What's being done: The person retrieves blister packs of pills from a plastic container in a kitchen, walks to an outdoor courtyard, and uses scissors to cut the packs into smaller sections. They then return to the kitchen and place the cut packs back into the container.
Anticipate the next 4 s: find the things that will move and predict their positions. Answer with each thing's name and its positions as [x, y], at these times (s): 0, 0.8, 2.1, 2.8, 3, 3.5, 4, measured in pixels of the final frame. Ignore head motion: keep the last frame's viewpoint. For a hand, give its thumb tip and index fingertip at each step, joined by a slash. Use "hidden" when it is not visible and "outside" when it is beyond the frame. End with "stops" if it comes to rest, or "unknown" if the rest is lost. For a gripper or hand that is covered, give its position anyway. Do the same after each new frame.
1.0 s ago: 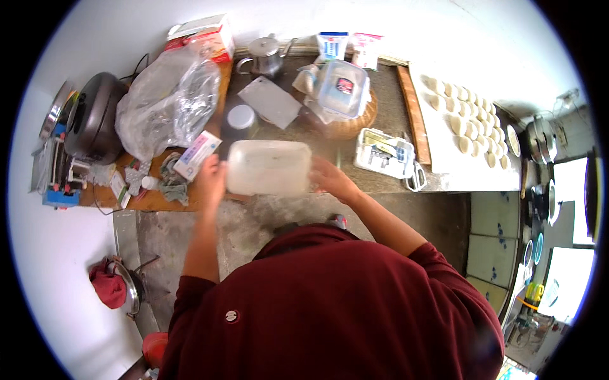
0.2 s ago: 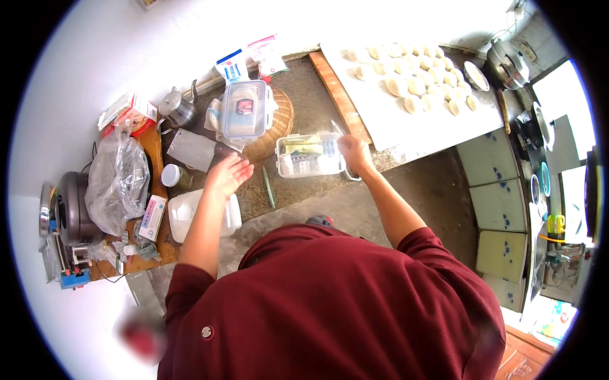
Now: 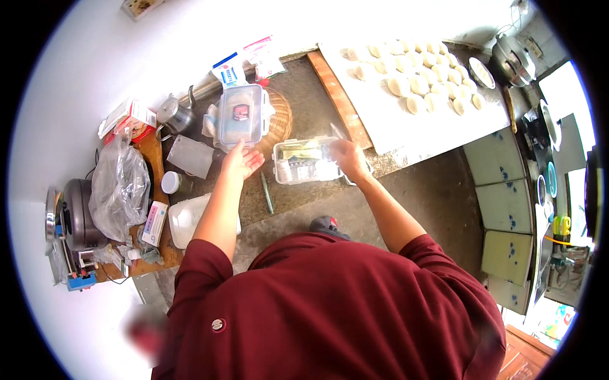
clear plastic container of pill packs: [307, 161] [306, 159] [302, 175] [308, 175] [310, 177] [310, 174] [304, 171]
clear blue-rimmed lid with red label: [242, 114] [236, 117] [303, 163] stops
left hand: [242, 139]/[247, 150] [227, 139]/[226, 142] [269, 173]/[267, 176] [298, 193]/[294, 145] [299, 196]/[295, 148] [299, 195]/[294, 148] [286, 181]/[269, 169]
right hand: [333, 150]/[332, 149] [336, 162]/[342, 145] [333, 159]/[342, 150] [324, 186]/[304, 144] [331, 189]/[303, 148] [330, 188]/[304, 149] [326, 166]/[338, 149]

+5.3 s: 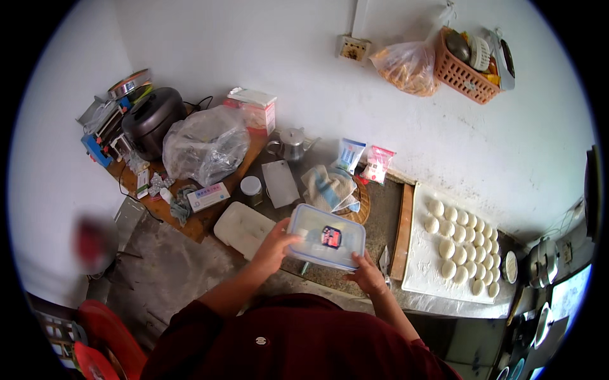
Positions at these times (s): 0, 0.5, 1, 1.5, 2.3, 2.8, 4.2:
white plastic first-aid box: [245, 230] [245, 230] [245, 230] [245, 230] [245, 237] [247, 264] [403, 344]
clear plastic container of pill packs: [325, 243] [272, 109] [264, 96] [252, 93] stops
clear blue-rimmed lid with red label: [327, 237] [275, 99] [269, 87] [256, 85] stops
left hand: [296, 235]/[298, 220] [192, 261]/[196, 256] [184, 299]/[187, 294] [186, 285]/[190, 284] [230, 246]/[234, 247] [238, 274]/[236, 260] [211, 202]/[210, 187]
right hand: [358, 252]/[353, 244] [303, 115]/[302, 117] [278, 98]/[293, 98] [266, 92]/[295, 93] [269, 245]/[287, 234] [269, 292]/[285, 280] [393, 371]/[401, 365]

